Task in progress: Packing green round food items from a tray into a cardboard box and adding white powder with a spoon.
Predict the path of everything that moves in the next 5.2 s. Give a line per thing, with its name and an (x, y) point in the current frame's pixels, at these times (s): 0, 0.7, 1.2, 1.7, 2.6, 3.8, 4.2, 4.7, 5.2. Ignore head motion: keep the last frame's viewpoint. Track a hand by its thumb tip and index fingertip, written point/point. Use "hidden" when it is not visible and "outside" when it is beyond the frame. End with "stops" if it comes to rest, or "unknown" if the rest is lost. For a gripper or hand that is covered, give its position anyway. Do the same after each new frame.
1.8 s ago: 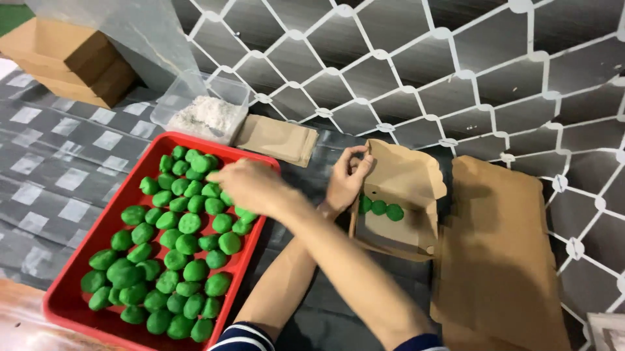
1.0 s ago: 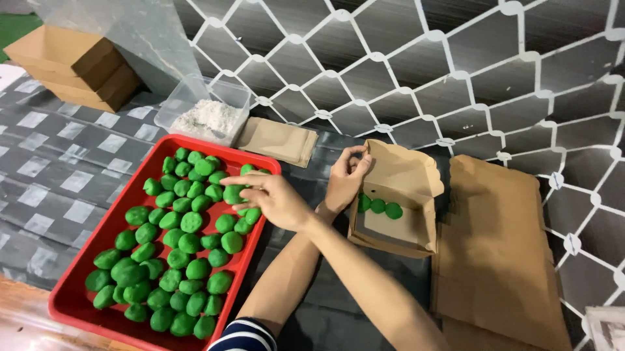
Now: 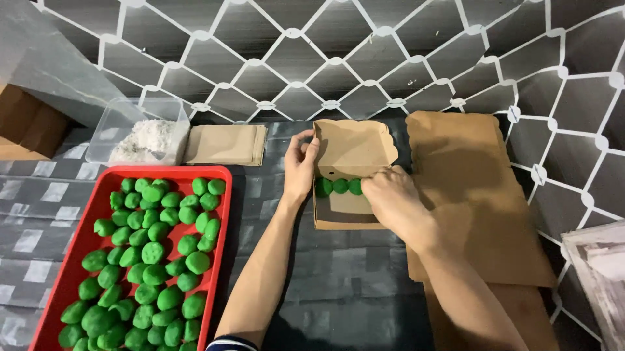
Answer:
green round food piece: (103, 227) (103, 227) (103, 227) (103, 227) (103, 227) (103, 227) (136, 219) (187, 206) (256, 189)
left hand: (316, 142)/(316, 135) (315, 142)/(315, 134) (315, 142)/(315, 135) (312, 142)/(312, 130) (348, 148)/(352, 143) (262, 146)/(267, 146) (108, 219)/(108, 223) (113, 225)/(103, 220) (256, 212)/(253, 176)
right hand: (377, 198)/(374, 197) (380, 179)/(380, 178) (364, 200)/(367, 208) (396, 134)/(420, 113) (380, 136)/(384, 139) (374, 146)/(374, 139) (370, 154)/(371, 146) (373, 155)/(366, 152) (372, 152)/(380, 150)

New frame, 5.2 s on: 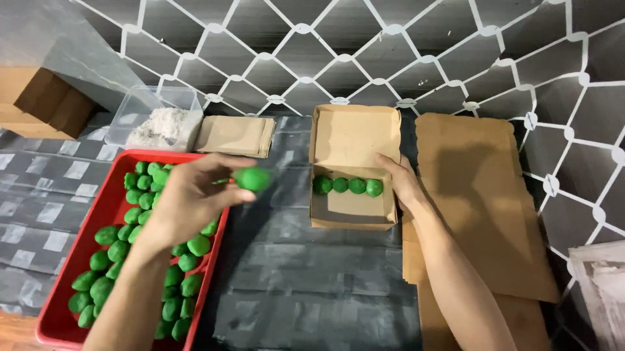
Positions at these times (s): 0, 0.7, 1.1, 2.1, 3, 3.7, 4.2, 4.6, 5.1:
green round food piece: (253, 178) (336, 196) hidden hidden hidden (322, 199) stops
green round food piece: (162, 176) (162, 176) (162, 176) (162, 176) (162, 176) (162, 176) (148, 169) (206, 151) (344, 185)
left hand: (251, 200)/(251, 166) (335, 204)/(340, 190) (326, 198)/(328, 194) (318, 196)/(323, 198) (346, 200)/(348, 191) (170, 179)/(168, 170) (160, 174)/(153, 162) (212, 174)/(208, 138) (349, 199)/(357, 176)
right hand: (374, 151)/(385, 150) (371, 148)/(386, 146) (365, 143)/(379, 135) (365, 144)/(385, 140) (362, 148)/(385, 144) (364, 151)/(373, 143) stops

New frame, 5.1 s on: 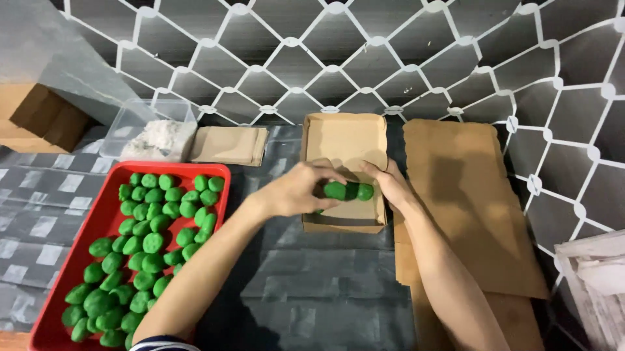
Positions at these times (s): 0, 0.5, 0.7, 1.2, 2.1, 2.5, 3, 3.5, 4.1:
green round food piece: (334, 190) (336, 204) (336, 204) (335, 204) (335, 204) (336, 201) (332, 205) stops
green round food piece: (125, 192) (125, 192) (125, 192) (125, 192) (125, 192) (125, 192) (125, 192) (129, 180) (135, 161)
left hand: (339, 204)/(346, 182) (334, 216)/(333, 200) (334, 213)/(335, 198) (333, 211)/(336, 198) (333, 211)/(332, 196) (335, 208)/(334, 192) (232, 156)/(232, 156) (133, 193)/(121, 191) (137, 162)/(144, 150)

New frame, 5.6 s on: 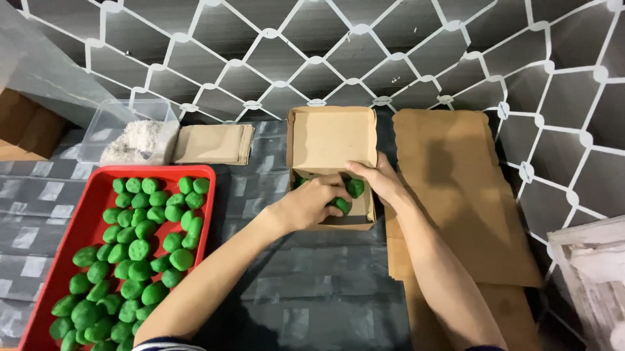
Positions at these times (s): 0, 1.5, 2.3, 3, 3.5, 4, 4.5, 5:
green round food piece: (158, 198) (158, 198) (157, 180) (156, 159) (346, 201) (357, 205) (358, 202) (355, 209)
left hand: (343, 211)/(349, 200) (330, 196)/(335, 198) (166, 201)/(153, 196) (169, 173)/(163, 146) (348, 216)/(356, 192) (356, 216)/(359, 198) (348, 203)/(351, 197) (370, 255)/(351, 220)

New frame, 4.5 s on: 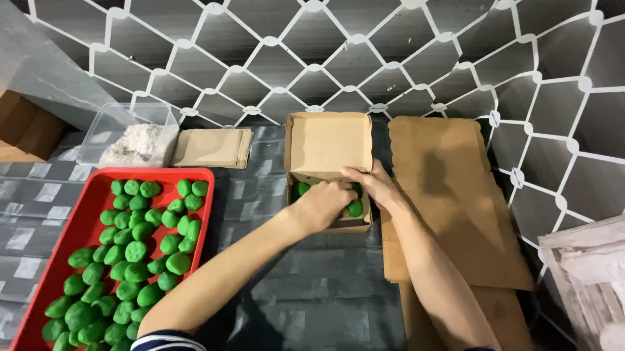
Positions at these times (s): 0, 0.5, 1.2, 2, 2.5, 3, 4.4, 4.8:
left hand: (345, 209)/(348, 202) (365, 258)/(347, 225) (358, 265)/(352, 224) (342, 246)/(353, 228) (347, 255)/(351, 229) (353, 264)/(351, 228) (110, 166)/(110, 163) (110, 167)/(109, 155)
right hand: (337, 170)/(345, 156) (340, 166)/(343, 157) (342, 166)/(340, 164) (348, 175)/(347, 159) (347, 181)/(347, 156) (344, 179)/(342, 154) (341, 178)/(337, 156) (341, 174)/(337, 154)

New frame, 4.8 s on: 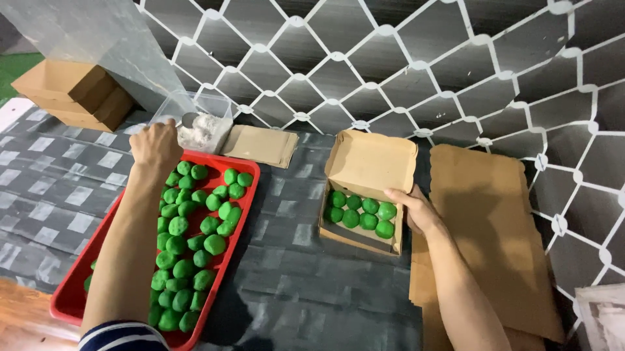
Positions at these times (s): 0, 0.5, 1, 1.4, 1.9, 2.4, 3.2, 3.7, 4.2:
metal spoon: (186, 121) (185, 124) (192, 125) (190, 128) (189, 130) (179, 136) (177, 135) (178, 136) (181, 128)
left hand: (170, 144)/(170, 133) (169, 140)/(167, 136) (179, 134)/(177, 139) (182, 140)/(181, 142) (181, 140)/(183, 146) (163, 145)/(164, 148) (157, 146)/(161, 153) (157, 144)/(160, 149) (163, 145)/(167, 151)

